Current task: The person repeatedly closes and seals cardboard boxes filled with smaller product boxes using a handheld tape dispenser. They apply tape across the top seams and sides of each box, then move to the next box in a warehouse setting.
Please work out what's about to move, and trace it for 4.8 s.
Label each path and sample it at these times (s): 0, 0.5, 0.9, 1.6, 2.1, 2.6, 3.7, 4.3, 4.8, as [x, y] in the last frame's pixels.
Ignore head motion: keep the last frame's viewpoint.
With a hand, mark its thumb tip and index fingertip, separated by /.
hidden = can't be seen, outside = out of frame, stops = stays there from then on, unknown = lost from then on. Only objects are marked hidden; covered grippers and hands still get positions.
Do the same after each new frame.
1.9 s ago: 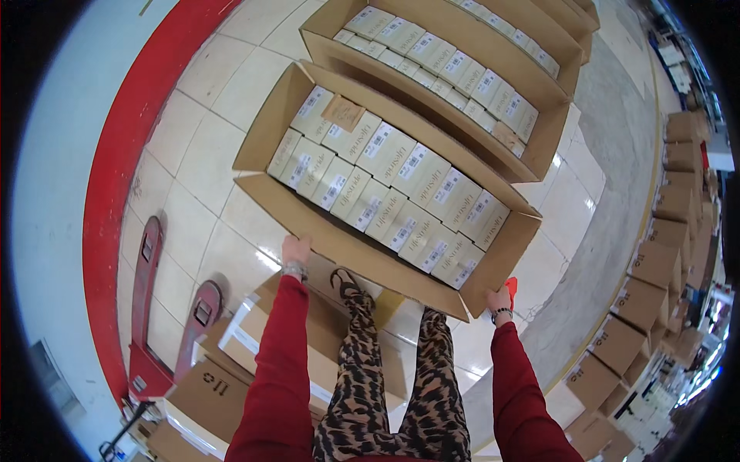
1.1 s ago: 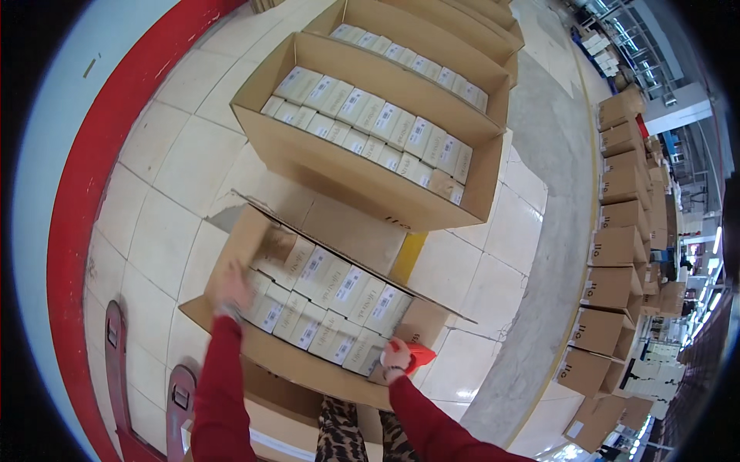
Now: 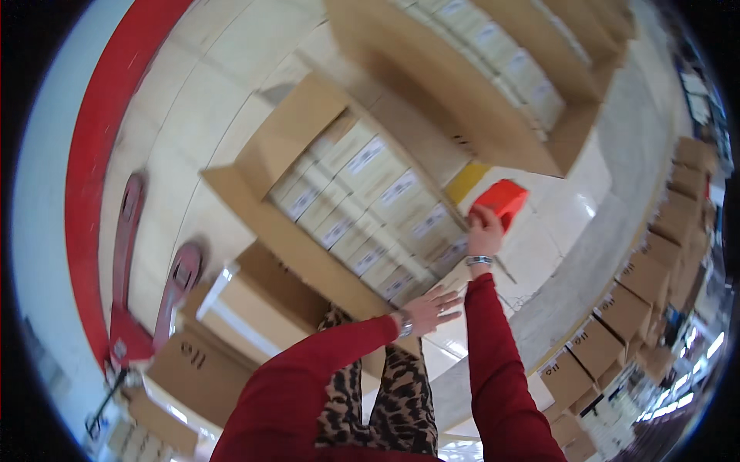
red handheld tape dispenser: [499, 203] [490, 241] [428, 232] [426, 237] [410, 223] [351, 241] [310, 206] [319, 206] [435, 308]
large cardboard carton of shoe boxes: [358, 214] [345, 239] [335, 254] [342, 233] [335, 226] [341, 227] [342, 224] [330, 209] [346, 225]
left hand: [433, 329]/[460, 312] [387, 241]/[387, 209] [305, 214]/[302, 188] [322, 179]/[269, 209] [318, 186]/[317, 161] [322, 189]/[324, 175] [284, 156]/[272, 140] [313, 145]/[303, 137] [318, 155]/[300, 131]
right hand: [475, 215]/[476, 207] [456, 253]/[456, 246] [420, 266]/[405, 240] [415, 260]/[431, 226] [404, 245]/[429, 204] [356, 263]/[363, 226] [305, 214]/[320, 185] [316, 214]/[330, 187] [437, 318]/[444, 292]

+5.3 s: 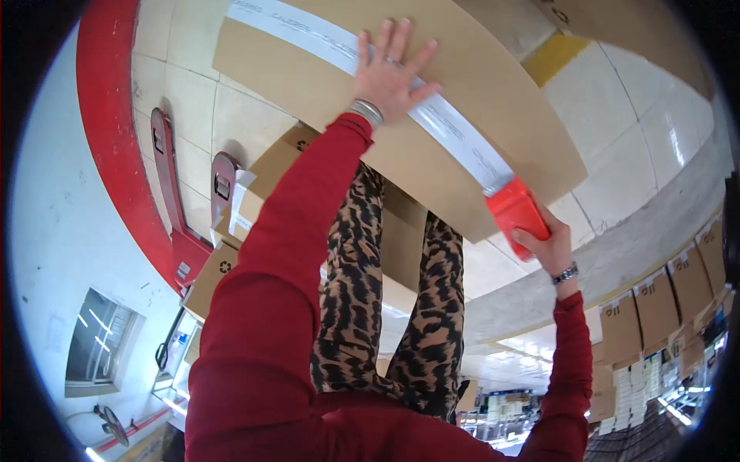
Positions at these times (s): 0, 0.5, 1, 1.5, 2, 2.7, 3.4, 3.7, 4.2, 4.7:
red handheld tape dispenser: [517, 216] [546, 254] [550, 271] [519, 217] [506, 293] [503, 314] [509, 270] [506, 260] [454, 302] [458, 256]
large cardboard carton of shoe boxes: [410, 98] [455, 122] [508, 144] [537, 182] [548, 210] [548, 210] [548, 210] [548, 210] [532, 233] [514, 222]
left hand: [433, 85]/[432, 43] [503, 171]/[510, 132] [515, 189]/[530, 160] [506, 216]/[525, 204] [502, 239]/[490, 221] [517, 278]/[510, 276] [584, 156]/[588, 152] [579, 198]/[602, 199] [532, 224]/[555, 217] [514, 223]/[531, 214]
right hand: [516, 233]/[532, 194] [540, 269]/[556, 233] [547, 290]/[562, 254] [508, 216]/[514, 205] [506, 302]/[514, 287] [490, 333]/[511, 313] [507, 283]/[514, 266] [503, 269]/[515, 257] [448, 310]/[465, 296] [455, 257]/[467, 257]

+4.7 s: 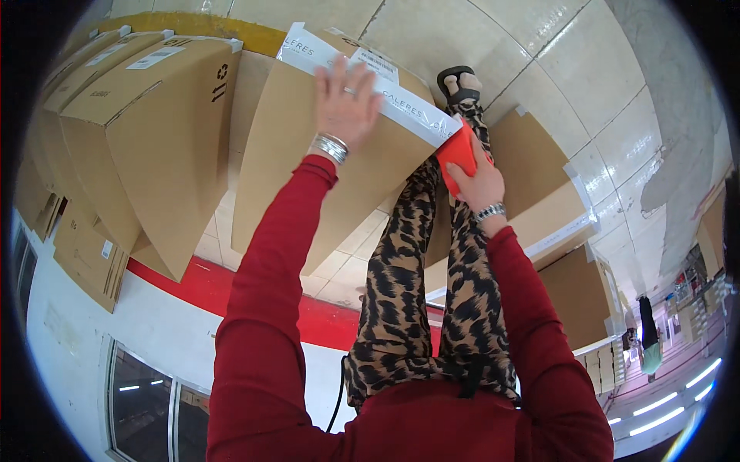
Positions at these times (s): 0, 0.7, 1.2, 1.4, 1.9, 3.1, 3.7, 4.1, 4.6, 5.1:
red handheld tape dispenser: [458, 156] [498, 142] [446, 127] [376, 227] [334, 330] [335, 273] [380, 283] [371, 252] [392, 229] [436, 261]
large cardboard carton of shoe boxes: [335, 150] [288, 173] [235, 243] [235, 243] [235, 243] [235, 243] [292, 210] [299, 208] [301, 185] [301, 185]
left hand: [382, 101]/[370, 72] [295, 62]/[278, 52] [339, 101]/[334, 90] [298, 161]/[349, 163] [299, 267]/[324, 268] [255, 168]/[254, 164] [292, 167]/[266, 148] [282, 169]/[253, 153] [347, 230]/[315, 225] [263, 185]/[234, 183]
right hand: [452, 166]/[476, 134] [488, 147]/[512, 113] [434, 137]/[450, 87] [376, 248]/[379, 185] [347, 360]/[332, 298] [336, 285]/[344, 254] [379, 292]/[384, 262] [369, 260]/[376, 234] [386, 223]/[393, 216] [427, 259]/[441, 245]

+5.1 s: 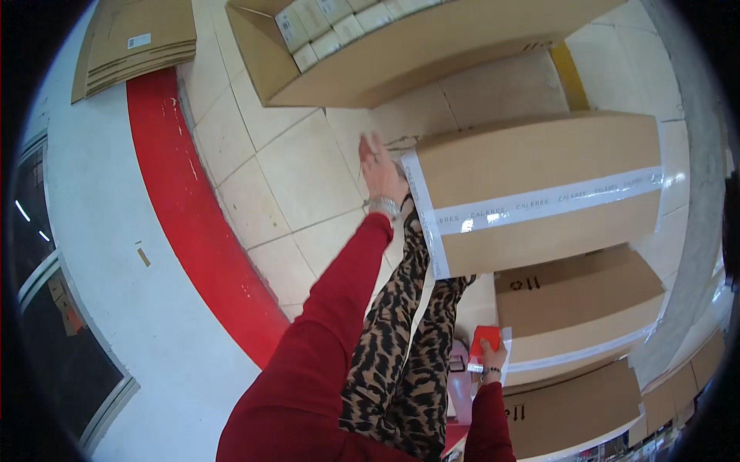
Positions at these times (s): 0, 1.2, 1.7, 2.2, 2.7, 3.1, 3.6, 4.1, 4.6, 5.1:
red handheld tape dispenser: [486, 344] hidden [626, 392] [677, 365] hidden hidden hidden hidden hidden hidden
large cardboard carton of shoe boxes: [393, 46] [393, 46] [393, 46] [393, 46] [393, 46] [393, 46] [393, 46] [393, 46] outside [436, 7]
left hand: [404, 167]/[385, 138] [413, 139]/[402, 94] [548, 132]/[523, 93] unknown
right hand: [482, 339]/[495, 332] [522, 410]/[524, 402] [628, 396]/[628, 387] [516, 370]/[512, 367] unknown

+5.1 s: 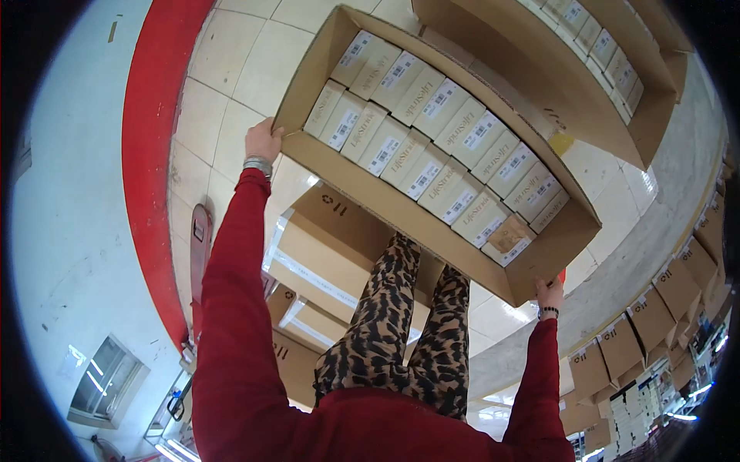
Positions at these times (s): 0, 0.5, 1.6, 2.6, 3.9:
red handheld tape dispenser: [558, 277] [541, 248] [562, 132] [546, 155] [495, 141]
large cardboard carton of shoe boxes: [437, 156] [440, 169] [429, 160] [419, 155] [401, 136]
left hand: [280, 129]/[275, 123] [364, 152]/[348, 113] [494, 222]/[513, 214] [401, 99]/[385, 71] [417, 124]/[415, 93]
right hand: [541, 279]/[548, 271] [517, 235]/[525, 233] [539, 137]/[542, 135] [513, 169]/[515, 163] [482, 161]/[492, 134]

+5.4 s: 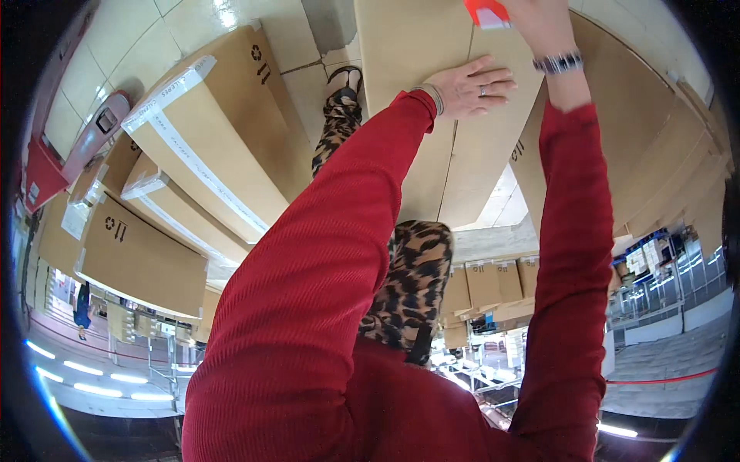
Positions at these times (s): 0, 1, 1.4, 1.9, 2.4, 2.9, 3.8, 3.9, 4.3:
red handheld tape dispenser: [487, 10] [505, 207] [491, 191] [463, 97] [464, 100] [447, 165] [425, 213] [427, 229] [427, 246]
large cardboard carton of shoe boxes: [451, 115] [476, 113] [476, 113] [476, 113] [492, 92] [490, 143] [461, 185] [462, 190] [455, 181]
left hand: [486, 112]/[505, 99] [525, 154]/[516, 161] [505, 140]/[494, 136] outside [522, 20]/outside outside [452, 131]/[478, 118] [452, 135]/[477, 121] [427, 188]/[446, 177]
right hand: outside [494, 245]/[534, 197] [479, 225]/[516, 181] [455, 115]/[483, 84] [457, 113]/[485, 90] [447, 184]/[465, 152] [422, 223]/[439, 201] [419, 235]/[434, 214] [418, 255]/[436, 238]

